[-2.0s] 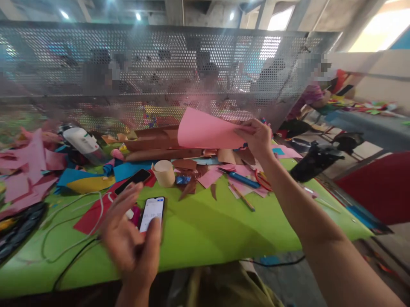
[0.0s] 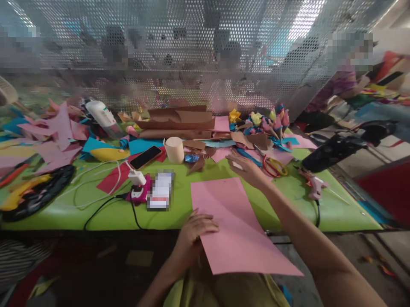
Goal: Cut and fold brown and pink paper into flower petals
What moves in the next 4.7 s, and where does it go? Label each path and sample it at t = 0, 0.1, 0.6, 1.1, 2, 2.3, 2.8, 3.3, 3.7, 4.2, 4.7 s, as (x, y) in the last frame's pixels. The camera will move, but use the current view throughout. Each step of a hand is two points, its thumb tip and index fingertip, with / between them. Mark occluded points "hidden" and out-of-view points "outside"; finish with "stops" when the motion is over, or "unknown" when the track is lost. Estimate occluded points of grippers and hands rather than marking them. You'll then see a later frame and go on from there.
large pink paper sheet: (234, 226) (235, 222) (232, 201) (232, 202) (229, 212) (225, 213) (219, 221) (259, 241) (274, 232) stops
left hand: (211, 234)/(218, 232) (213, 230)/(219, 228) (215, 216)/(219, 216) (215, 218)/(219, 221) (209, 231)/(214, 232) (202, 234)/(208, 230) (196, 237)/(201, 236) (227, 239)/(233, 226) (222, 186)/(222, 183) (219, 179)/(219, 179) (220, 182)/(219, 180)
right hand: (229, 167)/(224, 159) (244, 172)/(237, 163) (258, 194)/(243, 185) (236, 192)/(234, 176) (234, 195)/(228, 181) (245, 197)/(246, 180) (283, 213)/(278, 214) (249, 212)/(240, 200) (272, 213)/(265, 209) stops

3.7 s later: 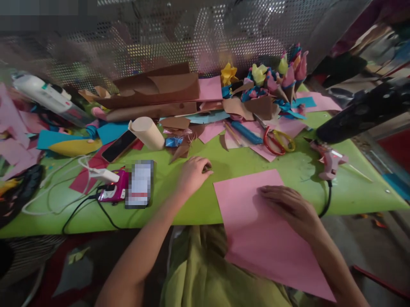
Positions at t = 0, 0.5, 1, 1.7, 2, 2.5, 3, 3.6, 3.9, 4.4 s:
left hand: (211, 173)/(211, 170) (207, 165)/(207, 165) (209, 168)/(207, 166) (208, 166)/(207, 165) (209, 168)/(207, 165) (207, 163)/(207, 163) (206, 163)/(207, 162) (228, 170)/(224, 165) (230, 164)/(226, 162) (231, 166)/(225, 162)

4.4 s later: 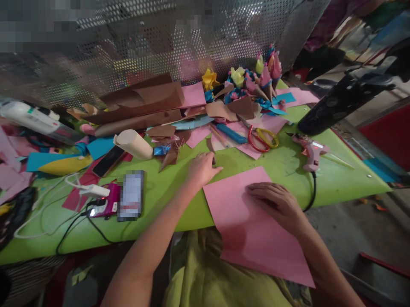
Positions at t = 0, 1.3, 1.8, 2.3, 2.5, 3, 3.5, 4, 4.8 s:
large pink paper sheet: (253, 224) (253, 224) (253, 224) (253, 224) (253, 224) (253, 224) (253, 224) (253, 225) (204, 211)
left hand: (220, 168)/(214, 164) (220, 166)/(214, 164) (221, 164)/(214, 162) (224, 166)/(215, 161) (215, 161)/(213, 160) (225, 165)/(217, 161) (218, 160)/(217, 159) (218, 176)/(222, 171) (193, 238)/(194, 205)
right hand: (256, 199)/(248, 193) (255, 198)/(248, 193) (255, 198)/(248, 193) (255, 198)/(247, 193) (254, 198)/(247, 193) (254, 198)/(247, 193) (255, 198)/(247, 194) (253, 198)/(247, 194) (212, 185)/(203, 176)

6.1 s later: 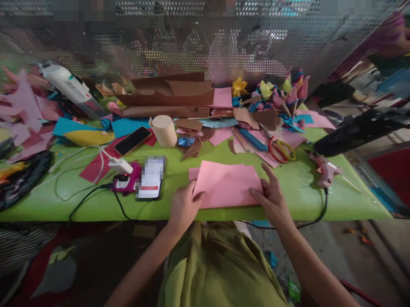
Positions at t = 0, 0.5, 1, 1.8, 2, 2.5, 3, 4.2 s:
large pink paper sheet: (227, 185) (221, 185) (220, 186) (218, 185) (215, 182) (216, 178) (215, 176) (218, 180)
left hand: (200, 191)/(199, 185) (197, 196)/(199, 179) (197, 199)/(198, 181) (201, 199)/(196, 180) (201, 195)/(195, 178) (197, 193)/(198, 176) (197, 194)/(199, 176) (201, 198)/(217, 189)
right hand: (251, 187)/(258, 166) (244, 185)/(239, 179) (245, 187)/(241, 179) (245, 187)/(242, 179) (245, 186)/(241, 178) (246, 185)/(240, 177) (248, 184)/(240, 180) (247, 188)/(241, 183)

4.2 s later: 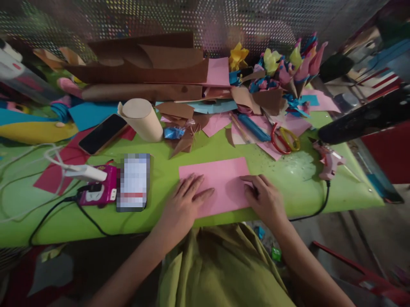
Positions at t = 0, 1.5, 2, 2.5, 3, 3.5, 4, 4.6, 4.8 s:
large pink paper sheet: (217, 186) (238, 235) (238, 235) (238, 235) (238, 235) (238, 235) (238, 235) (220, 188) (216, 180)
left hand: (196, 201)/(213, 190) (210, 205)/(216, 185) (209, 192)/(212, 171) (209, 192)/(211, 171) (209, 190)/(209, 168) (208, 190)/(207, 168) (208, 190)/(208, 168) (214, 210)/(219, 192) (198, 217)/(203, 195)
right hand: (247, 186)/(240, 180) (251, 217)/(254, 197) (248, 202)/(249, 182) (246, 201)/(248, 182) (246, 201)/(248, 182) (246, 199)/(248, 182) (247, 200)/(247, 182) (228, 210)/(220, 194) (231, 210)/(225, 192)

